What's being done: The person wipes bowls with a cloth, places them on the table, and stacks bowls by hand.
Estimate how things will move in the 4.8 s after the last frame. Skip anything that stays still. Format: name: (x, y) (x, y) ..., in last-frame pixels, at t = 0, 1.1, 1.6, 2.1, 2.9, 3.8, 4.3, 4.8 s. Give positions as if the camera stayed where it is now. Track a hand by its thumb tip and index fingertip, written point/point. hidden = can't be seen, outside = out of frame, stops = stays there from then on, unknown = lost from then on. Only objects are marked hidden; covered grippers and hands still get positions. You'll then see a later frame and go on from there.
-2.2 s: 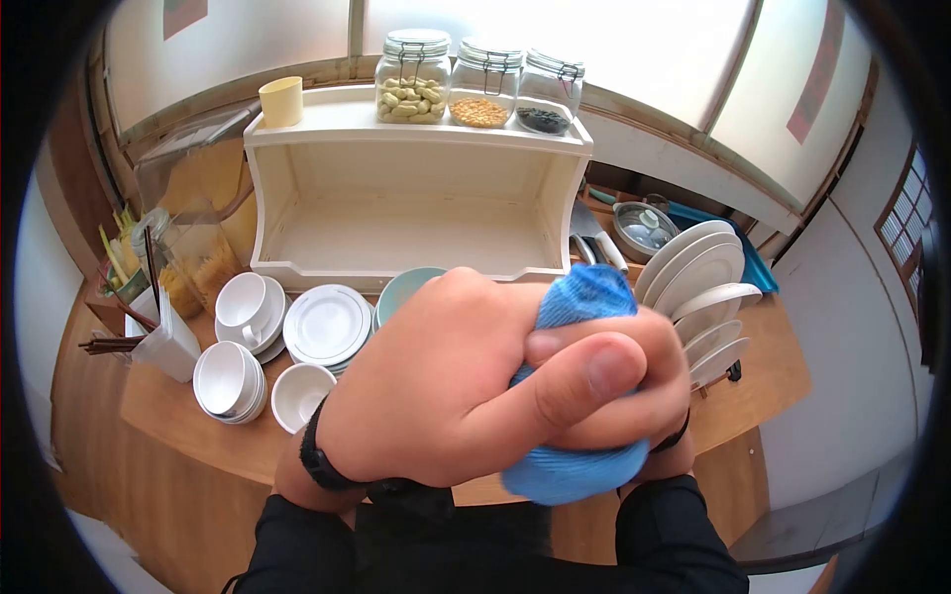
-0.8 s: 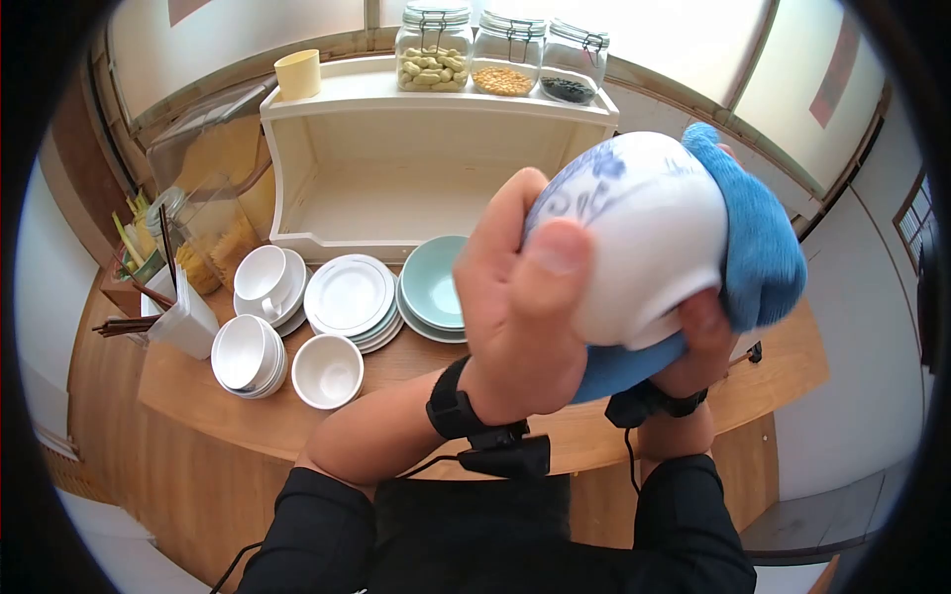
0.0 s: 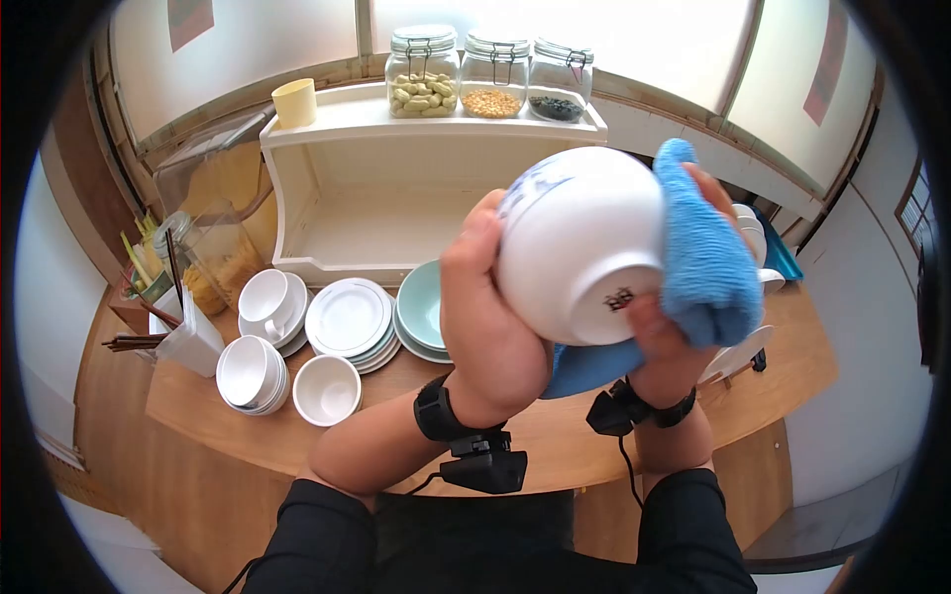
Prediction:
blue cloth: (704, 260) (687, 309) (640, 313) (688, 337) (570, 338) (536, 266) (554, 347) (529, 293)
white bowl with blue floral band: (582, 245) (606, 221) (581, 211) (568, 208) (508, 235) (485, 201) (482, 265) (498, 249)
left hand: (460, 201)/(554, 175) (504, 151)/(628, 175) (567, 191)/(568, 145) (474, 159)/(587, 154) (444, 392)/(454, 107) (388, 282)/(401, 99) (298, 359)/(356, 133) (311, 178)/(495, 96)
right hand: (629, 289)/(719, 199) (625, 311)/(666, 322) (589, 320)/(589, 328) (639, 350)/(682, 335) (533, 367)/(504, 285) (556, 324)/(531, 243) (525, 429)/(511, 330) (529, 327)/(522, 290)

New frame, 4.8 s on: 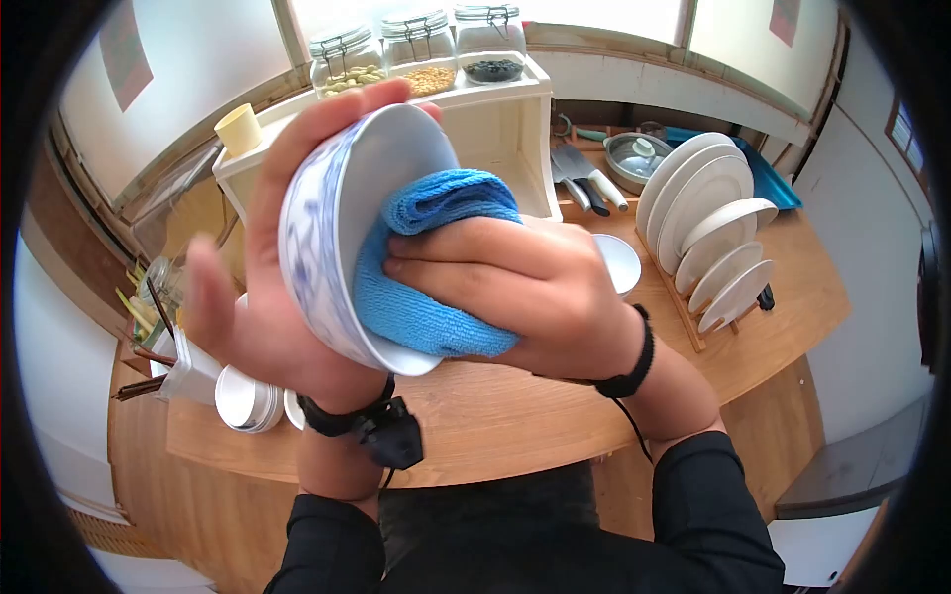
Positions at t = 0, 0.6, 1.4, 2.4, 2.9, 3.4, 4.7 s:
blue cloth: (431, 275) (481, 234) (486, 271) (488, 236) (553, 348) (589, 275) (540, 378)
white bowl with blue floral band: (371, 238) (408, 243) (375, 306) (406, 258) (396, 257) (453, 233) (392, 260)
left hand: (178, 227)/(339, 83) (208, 177)/(377, 106) (117, 270)/(302, 67) (258, 259)/(284, 150) (315, 422)/(366, 86) (538, 362)/(404, 101) (305, 360)/(371, 94)
right hand: (444, 311)/(415, 274) (495, 286)/(461, 256) (494, 346)/(457, 323) (509, 310)/(480, 269) (496, 413)/(455, 275) (641, 220)/(584, 159) (502, 345)/(453, 286)

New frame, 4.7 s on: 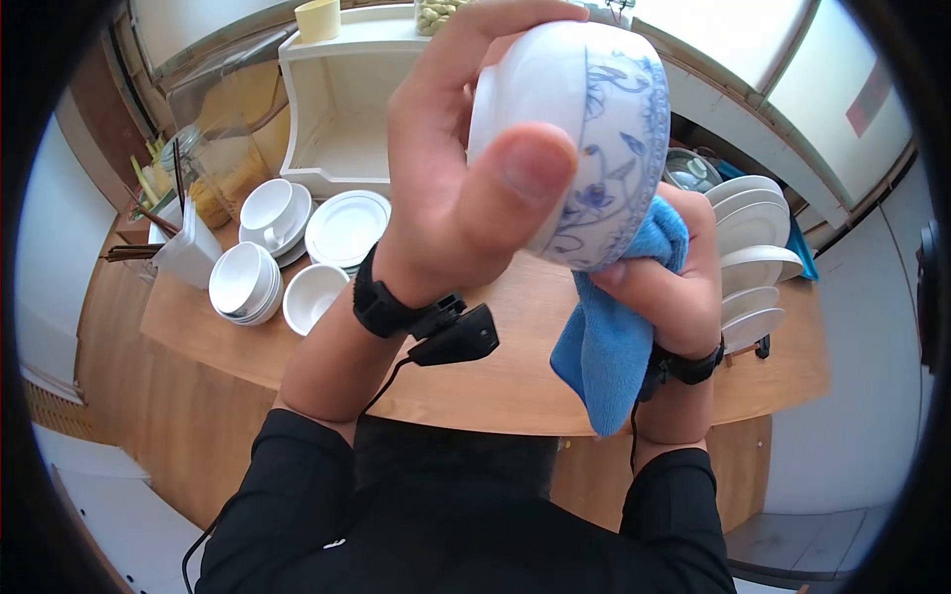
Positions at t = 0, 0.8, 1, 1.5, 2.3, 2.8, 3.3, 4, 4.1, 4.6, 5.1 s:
blue cloth: (621, 319) (580, 189) (493, 265) (506, 260) (540, 350) (776, 289) (811, 295) (793, 282) (792, 267) (788, 285) (754, 153)
white bowl with blue floral band: (576, 144) (451, 241) (426, 251) (464, 287) (388, 241) (433, 331) (407, 318) (395, 321) stops
white bowl with yellow and red emblems: hidden (645, 269) (645, 269) (645, 269) (645, 269) (645, 269) (645, 269) (645, 269) (645, 269) (666, 247) (679, 139)
left hand: (534, 177)/(564, 8) (309, 210)/(416, 182) (308, 222)/(403, 194) (334, 227)/(442, 224) (334, 333)/(333, 254) (447, 392)/(434, 385) (429, 371)/(416, 366) (643, 320)/(637, 248) (657, 294)/(646, 218) (670, 268)/(659, 203) (630, 89)/(690, 92)
right hand: (595, 278)/(563, 207) (566, 220)/(571, 157) (506, 291)/(477, 236) (539, 322)/(469, 279) (587, 388)/(531, 349) (790, 342)/(798, 243) (809, 306)/(837, 231) (783, 224)/(809, 158) (785, 219)/(809, 153) (822, 217)/(816, 157) (778, 147)/(780, 103)

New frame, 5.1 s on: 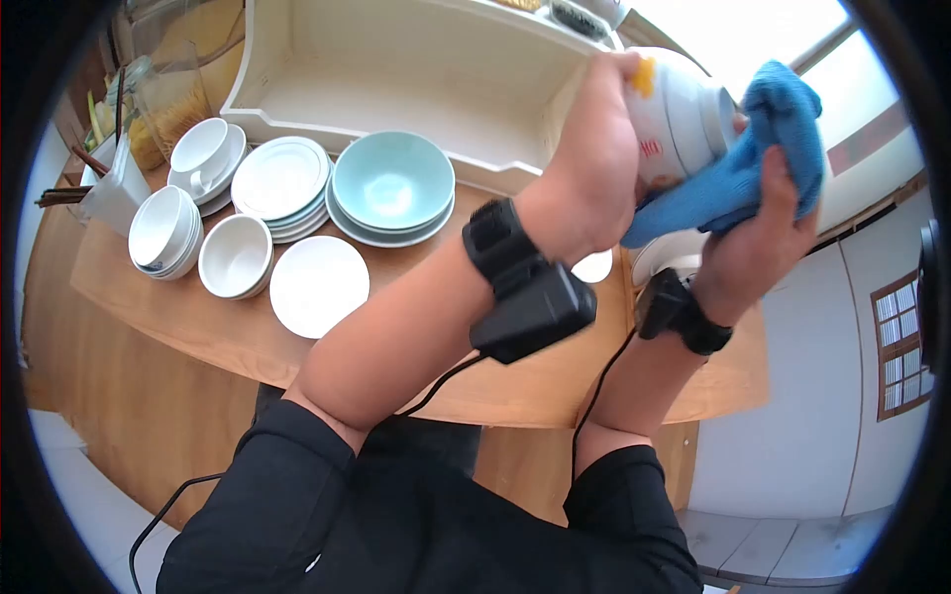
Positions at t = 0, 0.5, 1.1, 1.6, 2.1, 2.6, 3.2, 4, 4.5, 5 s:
blue cloth: (750, 156) (819, 263) (502, 412) (446, 423) (531, 362) (427, 469) (394, 444) (453, 362) (457, 365) (421, 362)
white bowl with yellow and red emblems: (676, 119) hidden (229, 485) (404, 557) (338, 366) (201, 577) (193, 464) (208, 443) (218, 410) (212, 449)
left hand: (625, 57)/(691, 77) (880, 440)/(652, 274) (202, 151)/(357, 114) (288, 203)/(413, 262) (239, 266)/(394, 176) (240, 462)/(291, 245) (153, 246)/(293, 223) (191, 275)/(316, 242) (197, 275)/(307, 231) (206, 284)/(312, 272)
right hand: (781, 156)/(788, 115) (778, 355)/(834, 177) (414, 469)/(481, 461) (464, 495)/(399, 467) (459, 397)/(508, 356) (354, 517)/(371, 515) (331, 456)/(326, 466) (395, 390)/(371, 280) (374, 398)/(341, 305) (401, 414)/(331, 340)

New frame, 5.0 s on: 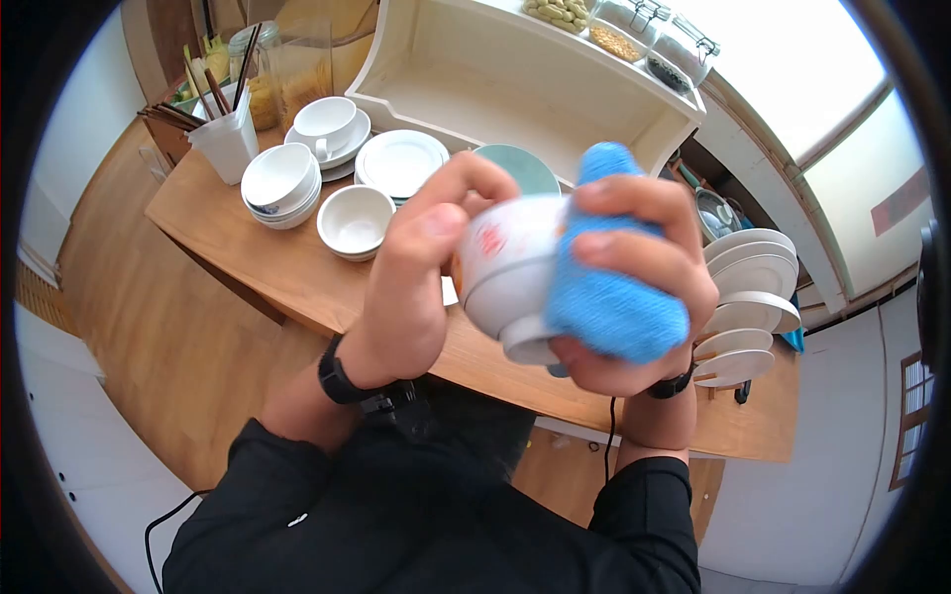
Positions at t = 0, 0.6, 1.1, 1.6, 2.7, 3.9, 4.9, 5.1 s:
blue cloth: (612, 275) (626, 274) (598, 292) (628, 301) (466, 274) (470, 292) (572, 258) (673, 222)
white bowl with yellow and red emblems: (516, 275) (528, 264) (525, 321) (535, 255) (426, 243) (446, 301) (478, 319) (402, 280)
left hand: (445, 198)/(513, 219) (476, 188)/(519, 213) (533, 200)/(542, 242) (419, 184)/(578, 196) (305, 194)/(441, 149) (415, 218)/(497, 224) (396, 302)/(502, 236) (242, 300)/(378, 158)
right hand: (564, 332)/(581, 240) (569, 324)/(572, 250) (573, 339)/(570, 263) (549, 292)/(567, 314) (476, 308)/(455, 258) (492, 314)/(482, 289) (553, 267)/(577, 204) (689, 184)/(694, 164)

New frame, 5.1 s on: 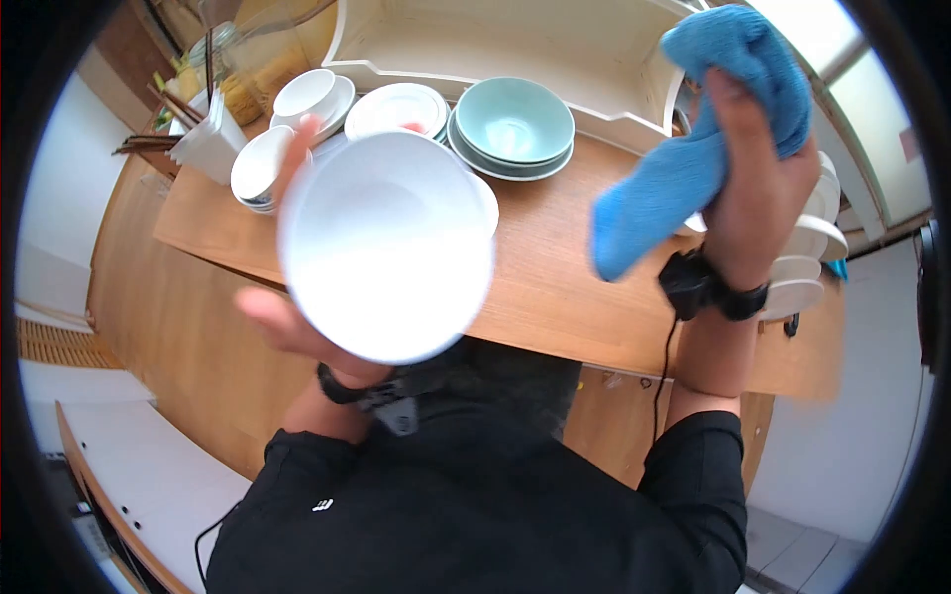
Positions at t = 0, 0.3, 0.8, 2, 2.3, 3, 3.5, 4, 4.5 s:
blue cloth: (706, 134) (706, 201) (685, 359) (677, 358) (676, 359) (676, 362) (475, 361) (430, 407) (506, 355)
white bowl with yellow and red emblems: (386, 248) (309, 202) (544, 290) (603, 248) (613, 241) stops
white bowl with red flowers and green leaves: (692, 224) (692, 224) (692, 224) (692, 224) (714, 220) (645, 80) (358, 345) (347, 342) (391, 339)
left hand: (206, 317)/(331, 119) (199, 269)/(251, 145) (532, 379)/(492, 266) (687, 271)/(711, 201) (687, 236)/(719, 188) outside/(680, 30) (301, 308)/(431, 180) (306, 381)/(421, 211) (346, 277)/(460, 234)
right hand: (718, 85)/(718, 63) (719, 166)/(719, 143) (711, 330)/(712, 318) (699, 333)/(698, 319) (697, 331)/(696, 315) (701, 335)/(702, 315) (462, 378)/(472, 353) (425, 407)/(434, 396) (462, 383)/(521, 319)

